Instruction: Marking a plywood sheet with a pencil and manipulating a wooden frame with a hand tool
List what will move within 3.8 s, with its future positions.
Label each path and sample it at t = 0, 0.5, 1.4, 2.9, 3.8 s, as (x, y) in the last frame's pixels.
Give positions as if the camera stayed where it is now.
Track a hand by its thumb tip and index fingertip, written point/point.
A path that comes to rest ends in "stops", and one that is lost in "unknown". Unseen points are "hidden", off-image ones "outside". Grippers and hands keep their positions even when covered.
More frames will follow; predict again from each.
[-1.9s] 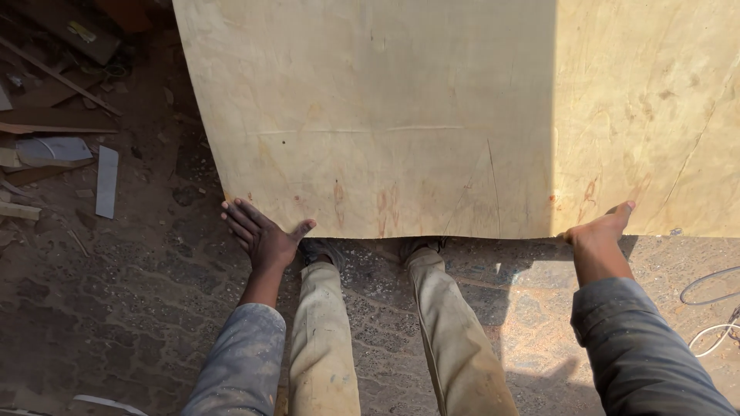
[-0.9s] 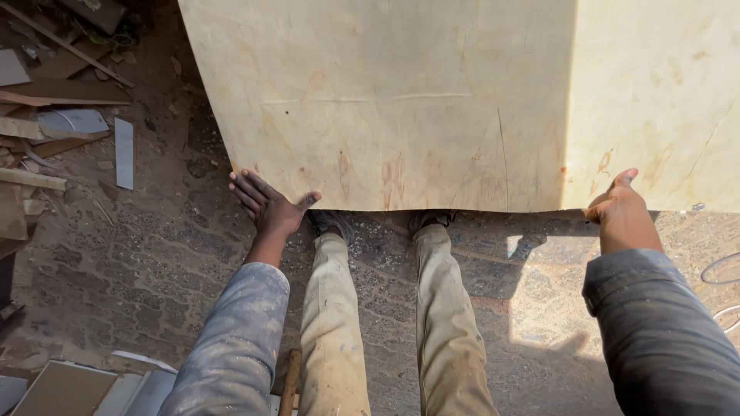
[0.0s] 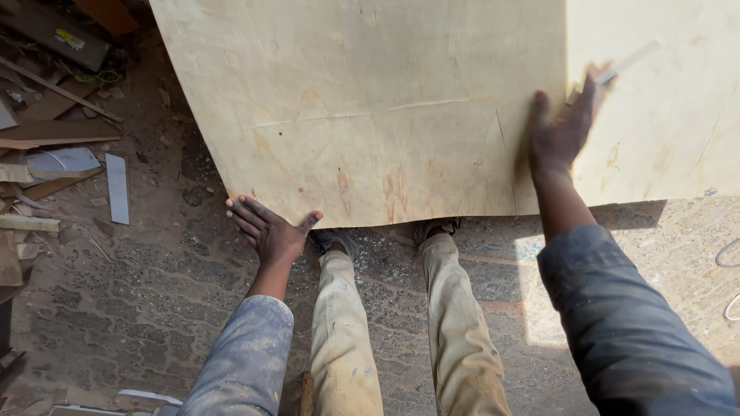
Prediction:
thin grey pencil: (628, 60) hidden hidden (609, 238) (625, 227)
right hand: (542, 87)/(589, 66) outside unknown

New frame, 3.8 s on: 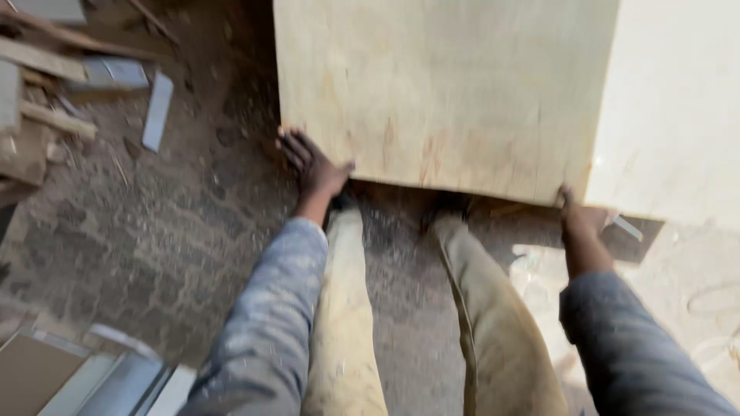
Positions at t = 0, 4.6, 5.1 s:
left hand: (355, 163)/(292, 133) outside outside

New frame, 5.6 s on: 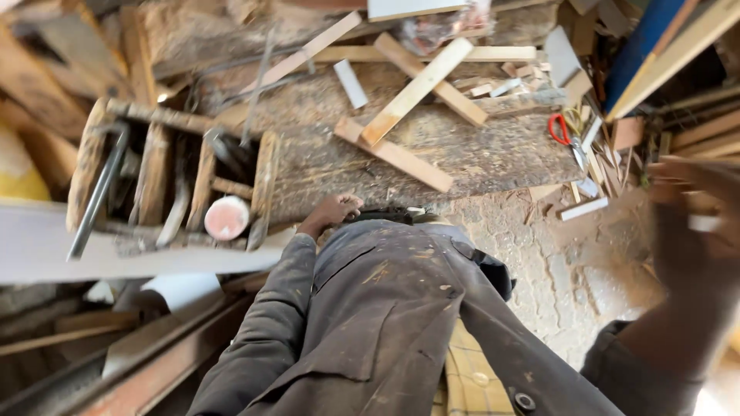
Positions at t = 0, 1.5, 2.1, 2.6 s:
left hand: (360, 202)/(360, 204) (458, 168)/(448, 159) (517, 256)/(507, 247) (662, 263)/(654, 257)

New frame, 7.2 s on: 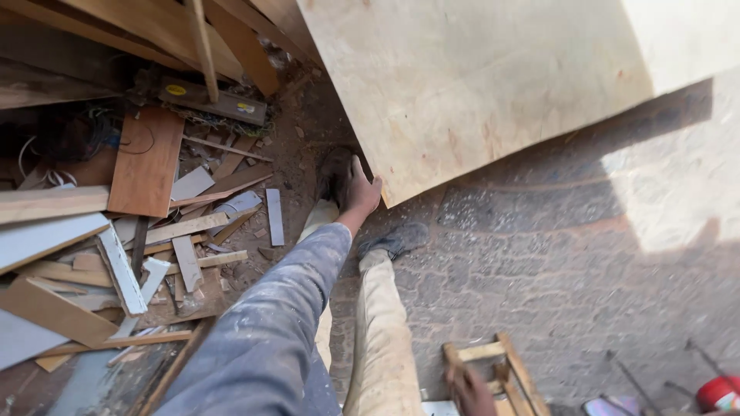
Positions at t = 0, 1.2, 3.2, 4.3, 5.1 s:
left hand: (378, 178)/(356, 158) (292, 273)/(286, 267) outside outside outside
right hand: (454, 356)/(448, 348) (485, 165)/(499, 163) outside outside outside

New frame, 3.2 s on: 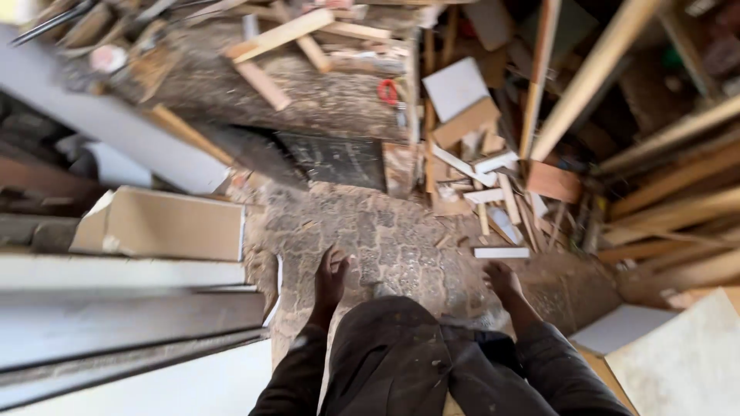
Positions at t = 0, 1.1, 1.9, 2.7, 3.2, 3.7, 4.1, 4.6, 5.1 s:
white plastic jar with pink lid: (108, 58) (108, 58) (108, 58) (108, 58) (108, 58) (108, 58) (108, 53) (84, 22) (93, 11)
metal clamp: hidden hidden hidden hidden outside (202, 15) (202, 5) stops
bunch of small nails: hidden hidden (78, 159) (68, 123) (70, 100) (65, 69) (63, 61) (62, 83) (64, 89)
left hand: (350, 257)/(338, 244) (178, 207)/(173, 209) (79, 148)/(82, 149) (71, 115)/(74, 116) (72, 90)/(78, 94) (66, 58)/(74, 64) (66, 48)/(73, 56) (65, 73)/(69, 78) (66, 79)/(69, 83)
right hand: (487, 272)/(487, 267) (254, 137)/(257, 134) (103, 114)/(104, 115) (82, 58)/(78, 53) outside outside (99, 44)/(88, 38) (73, 17)/(69, 1) (92, 12)/outside

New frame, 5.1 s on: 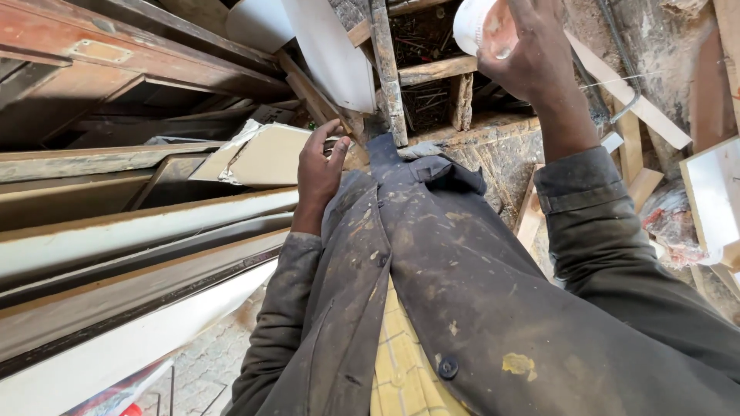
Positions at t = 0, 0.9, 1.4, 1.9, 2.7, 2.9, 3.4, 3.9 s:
white plastic jar with pink lid: (483, 28) (478, 26) (498, 21) (495, 38) stops
bunch of small nails: (330, 147) (334, 150) (331, 153) (329, 153) (322, 157) (326, 159) (333, 165) hidden
left hand: (345, 138)/(339, 121) (349, 143)/(342, 126) (346, 145)/(339, 128) (343, 146)/(337, 128) (336, 149)/(329, 133) (340, 151)/(333, 134) (349, 160)/(344, 143) (380, 152)/(378, 133)
right hand: (481, 49)/outside (485, 45)/(484, 5) (513, 42)/(523, 4) (459, 77)/(463, 74) (446, 97)/(444, 103) (442, 94)/(445, 102) stops

